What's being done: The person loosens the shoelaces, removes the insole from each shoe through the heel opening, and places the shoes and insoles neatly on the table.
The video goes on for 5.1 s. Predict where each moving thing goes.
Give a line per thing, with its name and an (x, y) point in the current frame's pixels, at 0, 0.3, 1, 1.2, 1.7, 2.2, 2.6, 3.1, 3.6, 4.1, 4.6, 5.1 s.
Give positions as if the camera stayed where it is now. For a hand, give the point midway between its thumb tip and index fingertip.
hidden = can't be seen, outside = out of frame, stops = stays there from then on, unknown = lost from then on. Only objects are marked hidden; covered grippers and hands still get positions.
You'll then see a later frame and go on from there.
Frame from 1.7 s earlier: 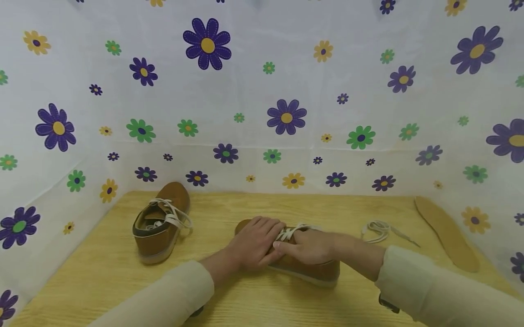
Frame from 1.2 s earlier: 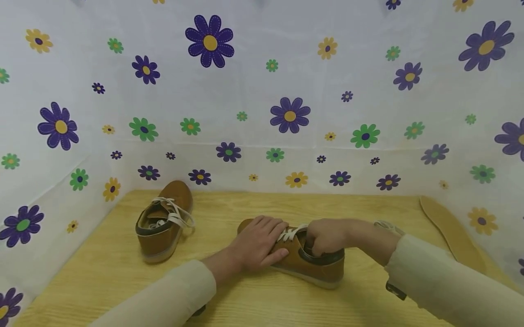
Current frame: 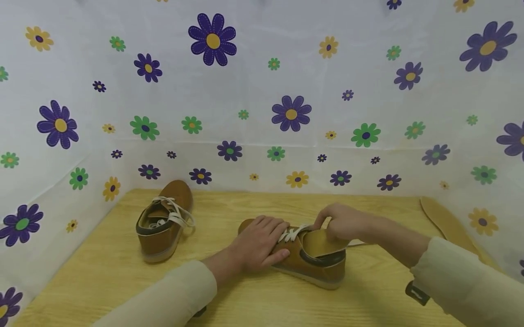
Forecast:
tan insole: (326, 242) (322, 244) (316, 240) (316, 240) (319, 244) (332, 240) (343, 237) (348, 223) (388, 153) (418, 189) (419, 206) (419, 224)
right hand: (313, 230) (312, 237) (317, 245) (317, 244) (327, 242) (343, 234) (352, 228) (369, 207) (409, 156) (430, 202) unknown

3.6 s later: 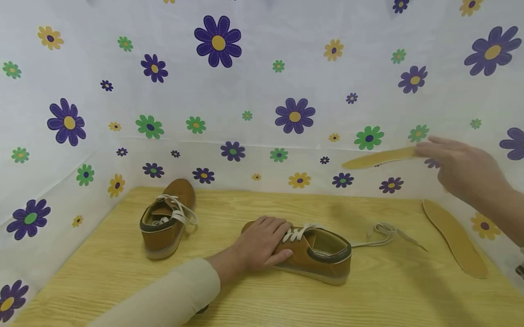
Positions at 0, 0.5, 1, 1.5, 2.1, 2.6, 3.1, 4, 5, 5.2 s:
brown leather shoe: (302, 256) (301, 256) (301, 255) (300, 254) (300, 256) (300, 255) (300, 255) (300, 255) (292, 250) (288, 248)
tan insole: (391, 156) (418, 193) (417, 208) (416, 224) stops
white shoelace: (384, 233) (384, 233) (384, 233) (384, 233) (370, 240) (339, 209) (317, 217) (317, 234) stops
left hand: (283, 233) (282, 233) (283, 233) (282, 231) (282, 232) (282, 233) (283, 233) (282, 232) (320, 233) (336, 247)
right hand: (412, 160) (432, 207) unknown

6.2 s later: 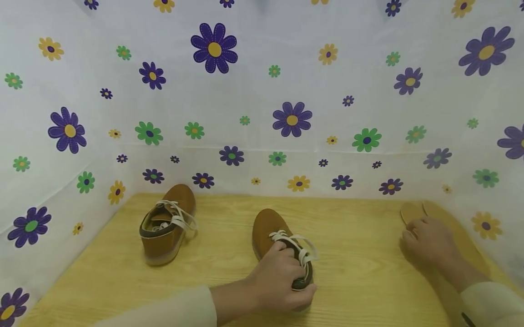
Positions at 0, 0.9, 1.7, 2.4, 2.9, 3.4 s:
brown leather shoe: (280, 249) (263, 249) (198, 225) (135, 202) (120, 221) hidden
white shoelace: (300, 248) (269, 243) (189, 208) (140, 186) (125, 203) hidden
left hand: (291, 278) (265, 228) unknown

